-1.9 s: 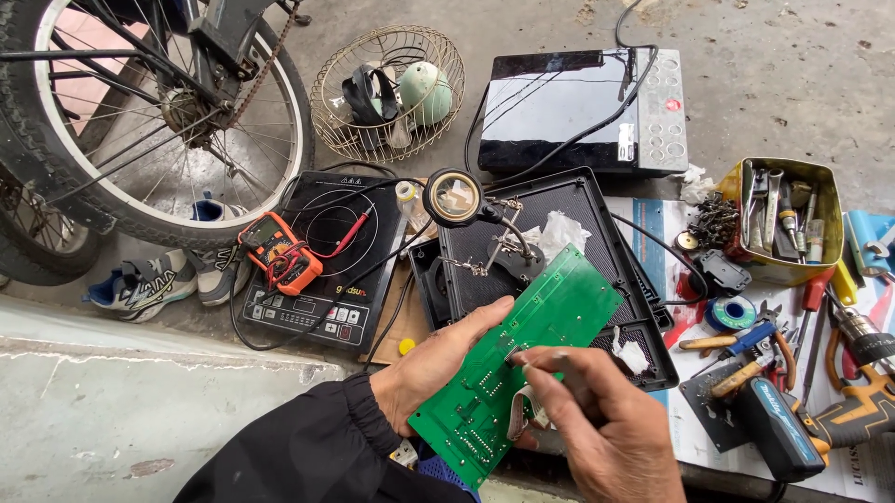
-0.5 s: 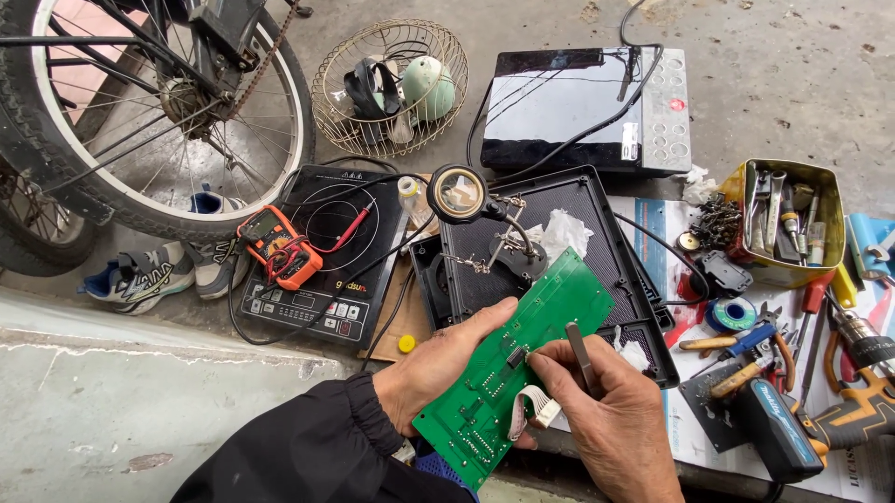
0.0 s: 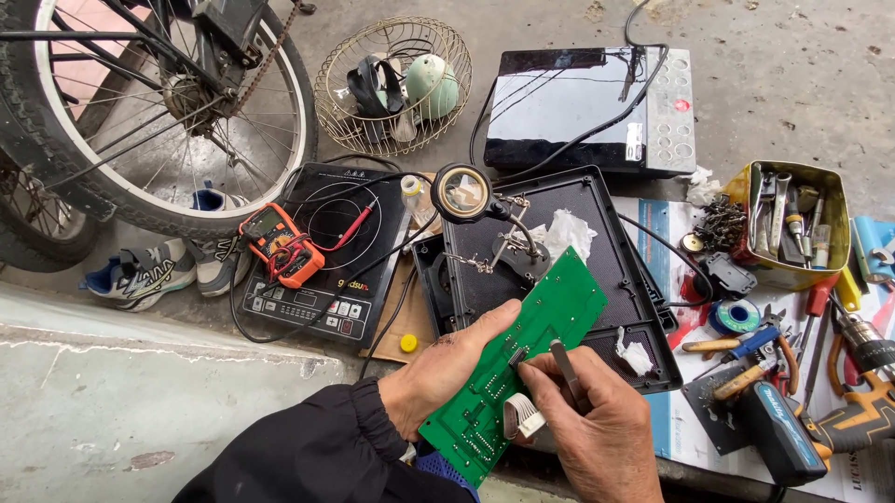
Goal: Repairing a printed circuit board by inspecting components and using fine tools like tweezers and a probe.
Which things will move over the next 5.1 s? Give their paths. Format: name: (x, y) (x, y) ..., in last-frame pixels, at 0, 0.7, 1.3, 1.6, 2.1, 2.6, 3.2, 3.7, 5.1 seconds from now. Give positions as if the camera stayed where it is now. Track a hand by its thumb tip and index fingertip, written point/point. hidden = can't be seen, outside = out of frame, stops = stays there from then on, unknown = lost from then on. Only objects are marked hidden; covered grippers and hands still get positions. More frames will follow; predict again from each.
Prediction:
green and tan circuit board: (513, 366) (513, 365) (514, 366) (515, 365) (508, 367) (463, 404) (434, 462) (441, 442) (473, 413)
metal tweezers: (569, 379) (583, 364) (573, 370) (585, 364) (555, 374) (680, 502) outside outside (582, 491)
small dirty tissue wad: hidden hidden (520, 353) (524, 353) (547, 403) (574, 463) outside outside (540, 452)
left hand: (508, 307)/(549, 329) (517, 305)/(560, 347) (515, 305)/(559, 345) (519, 304)/(563, 344) (516, 311)/(559, 353) (405, 363)/(504, 369) (380, 445)/(464, 413) (388, 423)/(467, 391) (439, 427)/(452, 385)
right hand: (527, 385)/(525, 377) (534, 367)/(532, 362) (526, 373)/(526, 367) (536, 371)/(531, 363) (518, 386)/(519, 374) (592, 487)/(590, 478) outside outside (550, 462)/(542, 457)

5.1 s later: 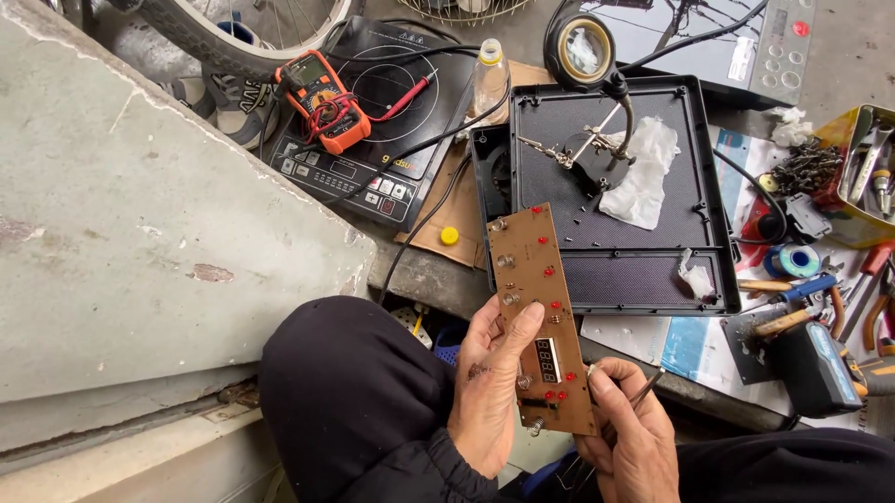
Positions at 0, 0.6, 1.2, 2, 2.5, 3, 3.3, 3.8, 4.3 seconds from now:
green and tan circuit board: (540, 321) (547, 316) (554, 317) (587, 313) (593, 316) (588, 308) (588, 304) (585, 305) (582, 315)
metal tweezers: (632, 405) (631, 400) (647, 398) (698, 401) (660, 379) (812, 407) (806, 396) (735, 388) (743, 418)
small dirty tissue wad: (592, 369) (597, 359) (604, 360) (631, 355) (604, 365) (608, 355) (610, 349) (607, 353) (598, 361)
left hand: (531, 317)/(523, 292) (504, 325)/(512, 291) (486, 301)/(521, 280) (544, 258)/(618, 270) (557, 259)/(636, 283) (552, 256)/(622, 271) (548, 256)/(622, 269) (546, 257)/(622, 268) (542, 255)/(628, 274)
right hand: (604, 377)/(591, 375) (608, 369)/(600, 363) (615, 369)/(606, 368) (642, 370)/(637, 364) (611, 377)/(619, 365) outside/(860, 376) (802, 398)/(809, 390) (690, 389)/(723, 370) (707, 421)/(738, 409)

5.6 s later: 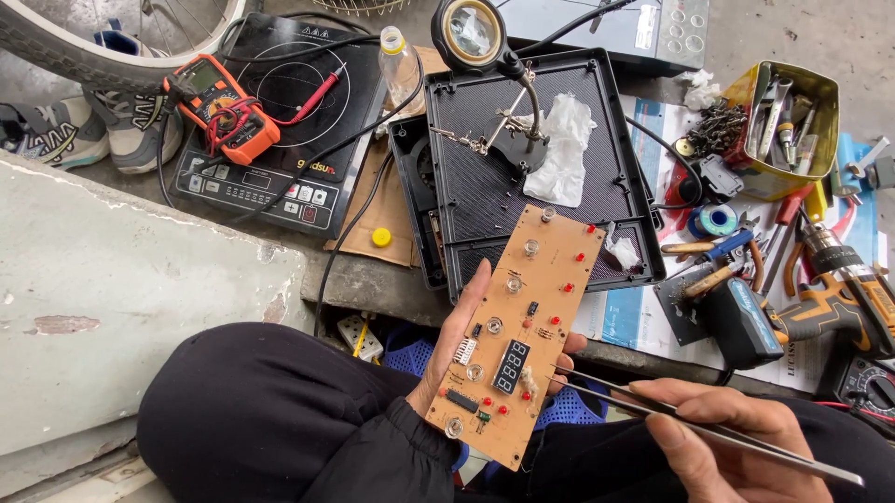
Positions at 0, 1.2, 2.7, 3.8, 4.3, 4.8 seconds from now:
metal tweezers: (706, 428) (673, 428) (687, 435) (627, 478) outside (625, 487)
small dirty tissue wad: (527, 377) (538, 386) (546, 366) (530, 424) (511, 465) (535, 432)
right hand: (667, 427)/(703, 410) (635, 422)/(661, 408) (642, 422)/(661, 420) (634, 494)/(647, 502) outside/(588, 495) outside/(626, 472)

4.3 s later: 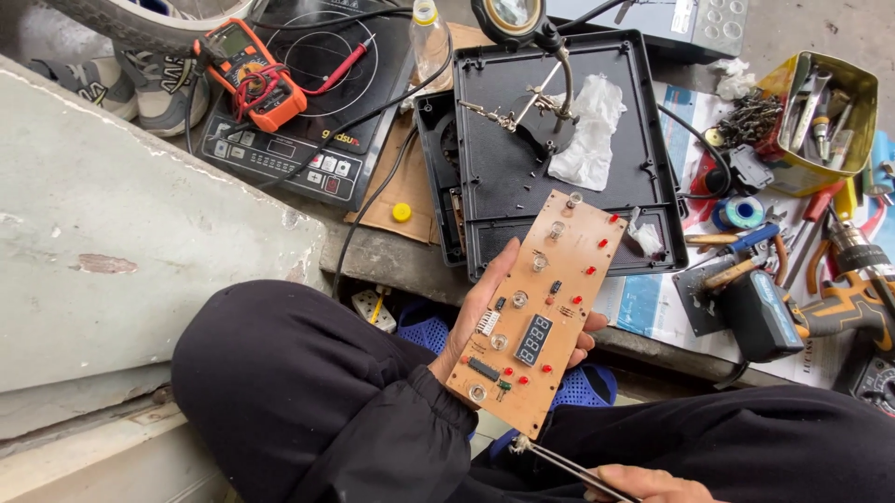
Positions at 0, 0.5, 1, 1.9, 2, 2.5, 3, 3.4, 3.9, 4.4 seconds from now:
green and tan circuit board: (538, 313) (528, 307) (524, 307) (523, 308) (524, 309) (514, 299) (518, 303) (518, 304) (519, 303) (526, 310)
metal tweezers: (604, 485) (633, 471) (602, 469) (606, 468) (601, 476) (629, 465) (620, 460) (618, 469) (630, 467) (695, 451)
small dirty tissue wad: (520, 444) (545, 414) (520, 407) (520, 408) (513, 412) (540, 401) (525, 400) (520, 410) (519, 416) (572, 380)
left hand: (510, 245)/(589, 270) (490, 245)/(576, 259) (481, 247)/(567, 260) (483, 248)/(569, 262) (485, 248)/(571, 259) (463, 249)/(550, 246) (470, 251)/(555, 253) (469, 250)/(553, 251) (469, 249)/(558, 253) (494, 254)/(574, 257)
right hand: (628, 487)/(596, 476) (645, 492)/(634, 456) (610, 492)/(604, 482) (617, 491)/(616, 464) (601, 490)/(595, 460) (637, 482)/(628, 447) (626, 476)/(632, 482) (622, 481)/(630, 491) (627, 470)/(636, 477) (710, 455)/(718, 452)

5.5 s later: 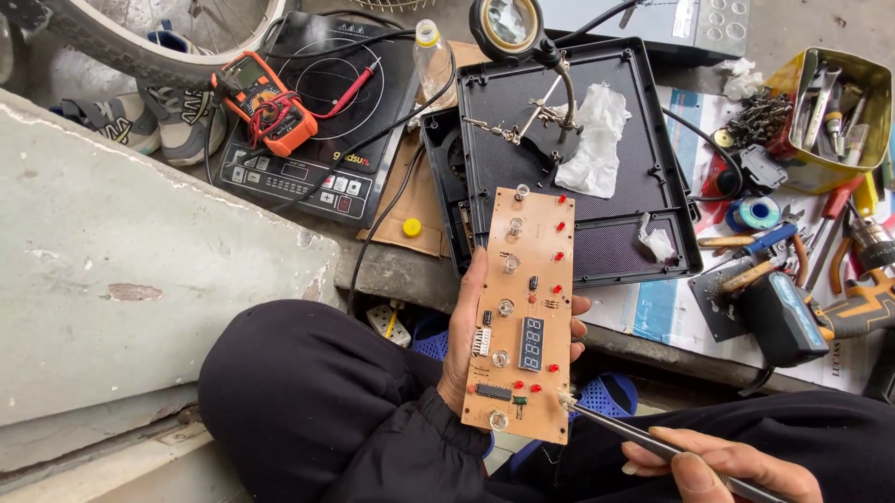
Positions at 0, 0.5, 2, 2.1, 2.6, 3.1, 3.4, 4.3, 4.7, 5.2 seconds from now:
green and tan circuit board: (524, 314) (518, 320) (524, 245) (527, 243) (549, 237) (590, 221) (593, 221) (504, 237) stops
metal tweezers: (682, 458) (693, 458) (836, 283) (758, 285) (812, 275) (778, 353) (735, 346) (664, 349) (654, 349) (650, 346)
small dirty tissue wad: (566, 400) (560, 395) (741, 259) (660, 262) (640, 266) stops
left hand: (477, 257)/(562, 257) (478, 260)/(562, 263) (475, 198)/(528, 188) (478, 199)/(530, 192) (496, 192)/(536, 198) (534, 156)/(580, 179) (534, 161)/(560, 196) (460, 257)/(474, 243) (468, 260)/(481, 246) (472, 262)/(482, 248)
right hand: (691, 456)/(692, 473) (692, 450)/(701, 451) (794, 277)/(812, 272) (739, 278)/(746, 276) (843, 259)/(794, 278) (675, 339)/(706, 282) (656, 311)/(663, 280) (655, 286)/(639, 264) (641, 286)/(627, 267) (638, 282)/(625, 271)

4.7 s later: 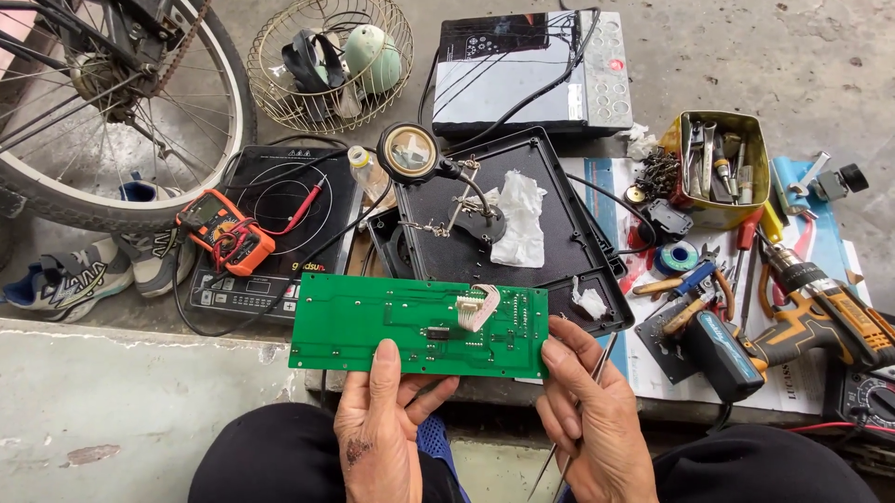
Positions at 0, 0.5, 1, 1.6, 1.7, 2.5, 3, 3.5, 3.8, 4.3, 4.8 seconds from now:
green and tan circuit board: (420, 326) (420, 326) (425, 325) (452, 332) (463, 339) (451, 348) (447, 356) (453, 351) (472, 360) stops
metal tweezers: (576, 412) (576, 407) (576, 406) (603, 416) (582, 450) (581, 466) (581, 474) (558, 484) (546, 498) (555, 486) (548, 490)
left hand: (384, 354)/(401, 332) (388, 356)/(403, 333) (394, 354)/(408, 334) (376, 353)/(416, 346) (394, 360)/(450, 360) (378, 355)/(484, 325) (380, 366)/(475, 328) (384, 370)/(480, 331) (394, 364)/(491, 331) (405, 365)/(493, 336) (404, 361)/(500, 337)
right hand: (555, 351)/(545, 329) (554, 345)/(546, 331) (557, 343)/(553, 333) (550, 377)/(551, 368) (520, 402)/(523, 383) (736, 454)/(736, 407) (584, 485)/(598, 465) outside/(569, 490) outside/(552, 501) (555, 500)/(582, 487) outside

